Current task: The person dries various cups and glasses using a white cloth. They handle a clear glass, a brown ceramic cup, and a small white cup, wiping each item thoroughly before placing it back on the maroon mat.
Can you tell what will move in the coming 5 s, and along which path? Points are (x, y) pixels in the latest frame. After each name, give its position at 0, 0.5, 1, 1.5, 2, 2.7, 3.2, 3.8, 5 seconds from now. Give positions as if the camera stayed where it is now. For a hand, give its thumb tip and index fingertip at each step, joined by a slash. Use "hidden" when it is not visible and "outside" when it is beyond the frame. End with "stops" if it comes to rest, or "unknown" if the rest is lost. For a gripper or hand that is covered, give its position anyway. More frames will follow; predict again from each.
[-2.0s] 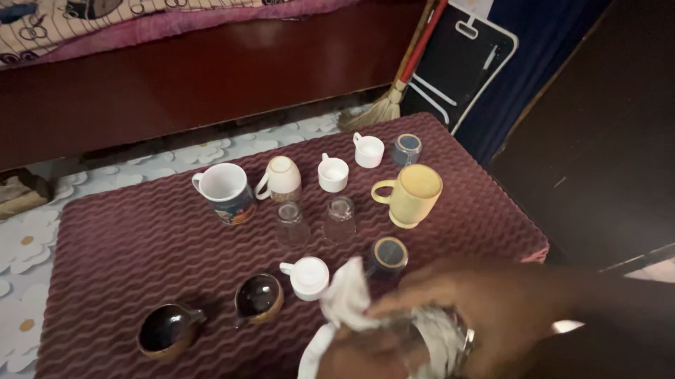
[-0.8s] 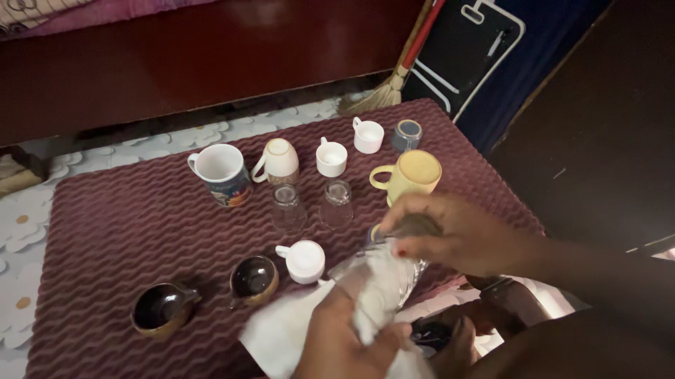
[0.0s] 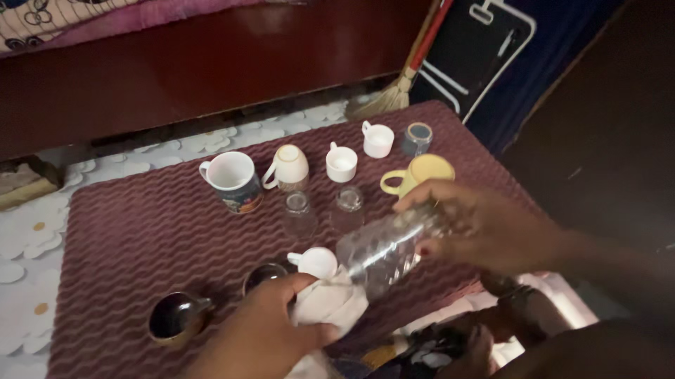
white cloth: (329, 307) (95, 296) (38, 311) (66, 314) (211, 282) (304, 228) (312, 238) (320, 262) (320, 265)
clear drinking glass: (390, 246) (286, 222) (249, 223) (251, 230) stops
brown ceramic cup with dark interior: (264, 277) (264, 277) (264, 277) (262, 288) (261, 296) (336, 254) (348, 267) (367, 278) (367, 284)
left hand: (330, 330)/(327, 287) (218, 271)/(227, 250) (144, 266)/(159, 243) (173, 269)/(184, 255) (226, 256)/(212, 248) (315, 259)/(285, 210) (328, 265)/(307, 225) (359, 276)/(332, 233) (347, 278)/(331, 236)
right hand: (422, 250)/(396, 217) (290, 237)/(268, 198) (236, 240)/(213, 219) (263, 335)/(263, 299) (291, 321)/(281, 301) (424, 270)/(433, 263) (411, 298)/(394, 267) (404, 277)/(387, 254) (430, 226)/(409, 218)

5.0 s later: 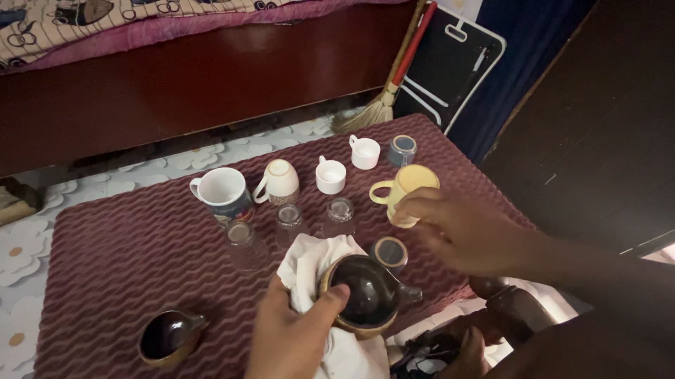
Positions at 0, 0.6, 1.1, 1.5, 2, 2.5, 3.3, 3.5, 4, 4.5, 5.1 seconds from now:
white cloth: (314, 276) (304, 276) (310, 275) (335, 282) (342, 315) (319, 342) (341, 324) (359, 335) (352, 318) (327, 322) (322, 280)
brown ceramic cup with dark interior: (361, 294) (354, 286) (373, 288) (409, 285) (385, 293) (315, 279) (384, 299) (395, 303) (388, 290) (362, 294) (414, 304)
left hand: (341, 287)/(324, 247) (332, 282)/(315, 244) (311, 263)/(303, 241) (393, 351)/(396, 305) (416, 349)/(405, 301) (331, 293)/(328, 268) (399, 347)/(399, 287) (419, 363)/(396, 287) (389, 345)/(388, 274) (380, 334)/(375, 273) (418, 319)/(406, 306)
right hand: (419, 233)/(398, 227) (406, 257)/(401, 260) (407, 265)/(416, 279) (414, 266)/(421, 282) (394, 315)/(396, 291) (383, 361)/(365, 305) (431, 336)/(366, 250) (408, 288)/(369, 248) (420, 341)/(361, 243) (410, 334)/(362, 236) (397, 246)/(365, 284)

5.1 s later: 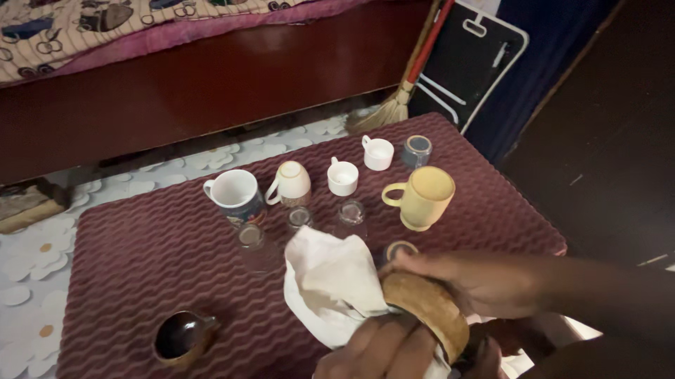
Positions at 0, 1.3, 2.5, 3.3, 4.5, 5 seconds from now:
white cloth: (332, 284) (378, 324) (326, 272) (319, 256) (314, 294) (329, 290)
brown ceramic cup with dark interior: (424, 313) (412, 314) (373, 273) (359, 332) (398, 237) (413, 288)
left hand: (430, 326)/(416, 313) (409, 345)/(390, 284) (338, 266)/(322, 237) (299, 272)/(351, 261) (271, 287)/(280, 262) (413, 345)/(404, 305)
right hand: (408, 250)/(377, 288) (439, 347)/(397, 295) (406, 246)/(380, 264) (416, 288)/(373, 293) (431, 240)/(423, 229) (424, 298)/(430, 288)

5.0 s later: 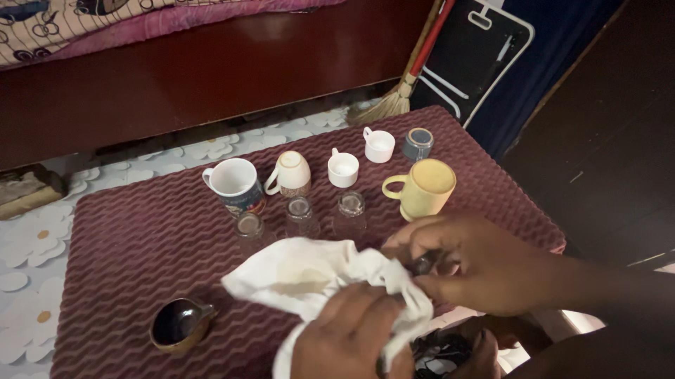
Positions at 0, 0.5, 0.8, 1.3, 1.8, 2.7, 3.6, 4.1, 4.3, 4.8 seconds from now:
white cloth: (322, 279) (329, 279) (385, 325) (337, 336) (316, 278) (365, 317) (355, 331) (354, 315) (358, 331) (346, 316)
brown ceramic cup with dark interior: (406, 279) (380, 266) (369, 256) (320, 271) (393, 285) (395, 280) (379, 284) (387, 287) stops
left hand: (405, 335)/(396, 296) (400, 325)/(395, 285) (381, 310)/(383, 274) (333, 282)/(330, 258) (411, 337)/(401, 296) (411, 334)/(393, 283) (407, 340)/(395, 289) (391, 339)/(389, 292) (400, 349)/(390, 288) (390, 337)/(392, 288)
right hand: (417, 289)/(423, 279) (412, 310)/(408, 278) (395, 301)/(406, 277) (392, 375)/(354, 298) (399, 237)/(388, 304) (436, 321)/(389, 243) (411, 247)/(368, 293) (412, 346)/(356, 237) (452, 344)/(372, 268) (405, 341)/(361, 228)

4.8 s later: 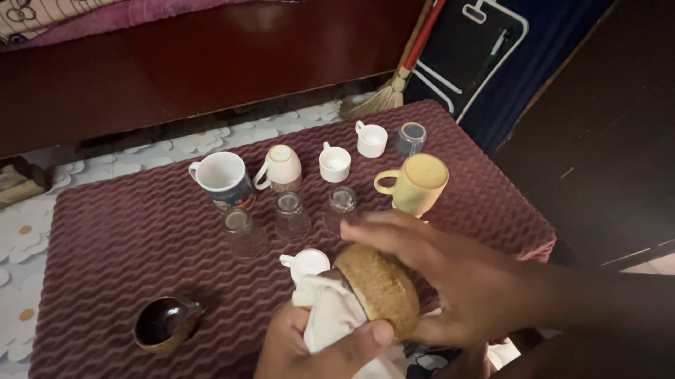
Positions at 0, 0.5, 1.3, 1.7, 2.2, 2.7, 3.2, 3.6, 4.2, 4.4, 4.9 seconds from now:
white cloth: (335, 316) (354, 326) (332, 318) (349, 332) (340, 323) (309, 272) (336, 317) (334, 302) (355, 315) (365, 320) (265, 275)
brown ceramic cup with dark interior: (378, 288) (382, 289) (376, 286) (380, 289) (378, 283) (405, 297) (386, 294) (404, 306) (428, 330) (434, 339) (359, 252)
left hand: (381, 337)/(383, 286) (405, 342)/(395, 288) (370, 348)/(378, 280) (402, 346)/(395, 290) (397, 337)/(384, 282) (419, 353)/(408, 302) (396, 321)/(396, 285) (409, 340)/(400, 297) (401, 335)/(392, 300) (368, 300)/(369, 279) (348, 275)/(326, 253)
right hand: (396, 340)/(351, 225) (393, 269)/(376, 248) (409, 347)/(354, 231) (403, 254)/(365, 273) (418, 328)/(362, 209) (397, 286)/(366, 272) (410, 368)/(360, 235) (413, 287)/(363, 294) (402, 295)/(380, 291) (421, 319)/(410, 322) (390, 222)/(384, 241)

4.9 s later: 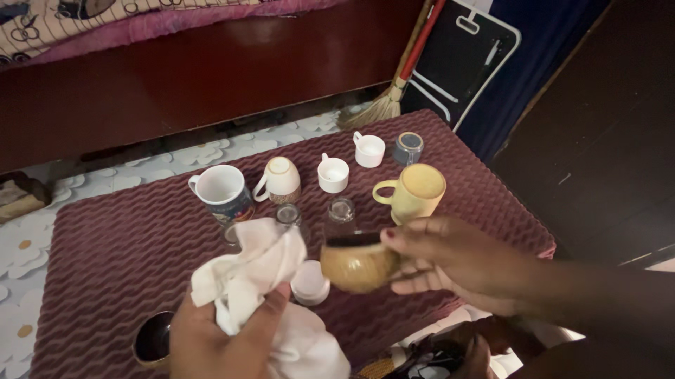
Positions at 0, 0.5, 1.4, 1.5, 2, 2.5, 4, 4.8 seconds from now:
white cloth: (264, 290) (287, 276) (287, 286) (280, 273) (317, 281) (301, 315) (313, 286) (309, 287)
brown ceramic cup with dark interior: (359, 263) (349, 274) (372, 280) (375, 281) (389, 284) (341, 286) (359, 268) (384, 338)
left hand: (347, 288)/(325, 266) (304, 265)/(304, 256) (387, 310)/(383, 288) (390, 309)/(389, 280) (368, 306)/(350, 263) (262, 264)/(283, 228) (331, 290)/(310, 241) (327, 286)/(364, 259)
right hand: (389, 233)/(384, 252) (388, 266)/(360, 294) (389, 282)/(357, 293) (391, 287)/(364, 287) (392, 275)/(367, 287) (394, 274)/(374, 286) (383, 276)/(367, 252) (438, 319)/(438, 300)

